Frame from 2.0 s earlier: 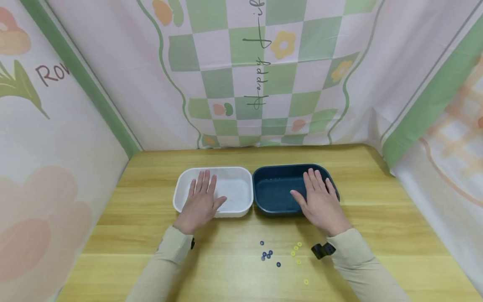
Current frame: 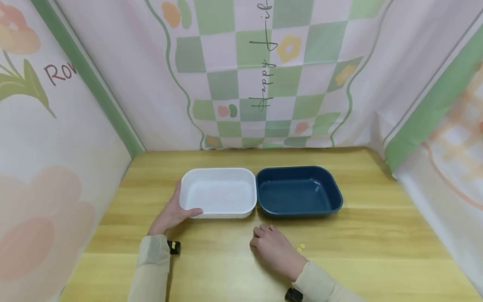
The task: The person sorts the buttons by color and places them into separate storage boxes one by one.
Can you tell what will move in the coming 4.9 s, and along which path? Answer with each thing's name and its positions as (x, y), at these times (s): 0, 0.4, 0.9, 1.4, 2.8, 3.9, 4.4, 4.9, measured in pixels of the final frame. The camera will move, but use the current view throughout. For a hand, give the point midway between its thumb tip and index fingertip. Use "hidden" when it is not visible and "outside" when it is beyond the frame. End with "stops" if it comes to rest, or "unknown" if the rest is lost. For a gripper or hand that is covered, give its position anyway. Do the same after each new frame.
dark blue button: hidden hidden hidden hidden (250, 215) (245, 182) (232, 197) hidden
right hand: (263, 248) (265, 252) (270, 251) (275, 252) (263, 217) (256, 184) (245, 196) (244, 200)

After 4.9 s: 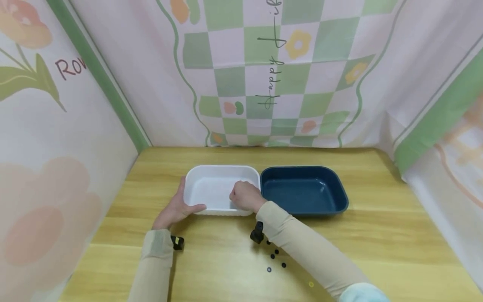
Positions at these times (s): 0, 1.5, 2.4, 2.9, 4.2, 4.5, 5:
dark blue button: (267, 240) (267, 240) (262, 210) (260, 194) (242, 179) stops
right hand: (247, 198) (279, 242) (274, 239) (270, 196) (253, 182) stops

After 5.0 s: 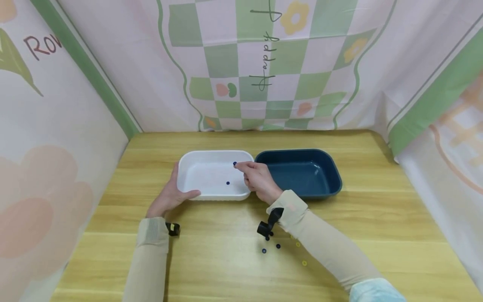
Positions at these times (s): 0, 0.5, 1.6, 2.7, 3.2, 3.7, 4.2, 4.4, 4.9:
dark blue button: (235, 164) (235, 180) stops
right hand: (246, 165) (247, 166) (276, 231) (274, 239) (282, 234) (279, 237) (278, 237) stops

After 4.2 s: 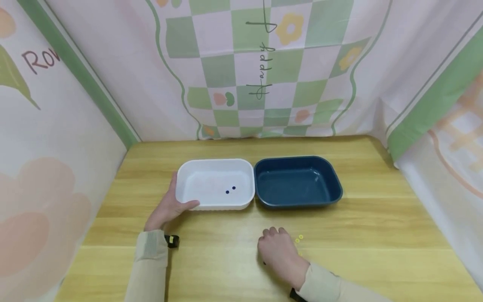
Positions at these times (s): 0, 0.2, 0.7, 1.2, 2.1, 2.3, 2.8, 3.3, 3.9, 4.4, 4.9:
dark blue button: hidden hidden hidden hidden (243, 214) (245, 197) (241, 183) (239, 181) (237, 181) (237, 179) (234, 197)
right hand: (279, 246) (277, 248) (275, 246) (276, 246) (256, 215) (257, 199) (253, 185) (250, 183) (248, 182) stops

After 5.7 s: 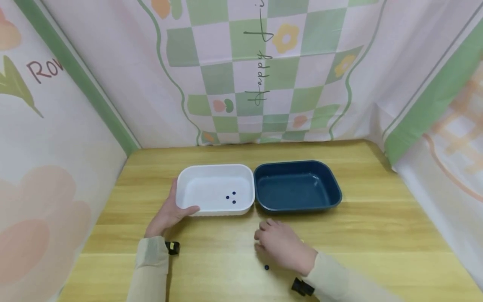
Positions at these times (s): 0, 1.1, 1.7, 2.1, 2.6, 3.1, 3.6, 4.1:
dark blue button: (266, 267) hidden hidden hidden hidden hidden hidden (247, 253)
right hand: (266, 243) (276, 263) (279, 266) (278, 269) (275, 271) (274, 269) (275, 267) (260, 252)

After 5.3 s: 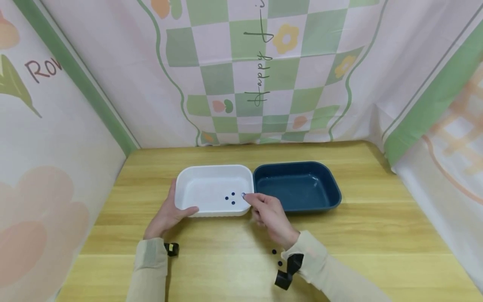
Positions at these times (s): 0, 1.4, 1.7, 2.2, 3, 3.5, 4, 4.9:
dark blue button: (244, 195) (237, 187) (236, 187) (231, 195) stops
right hand: (255, 197) (248, 189) (246, 189) (256, 188) (273, 264) (265, 283) (272, 256) (295, 228)

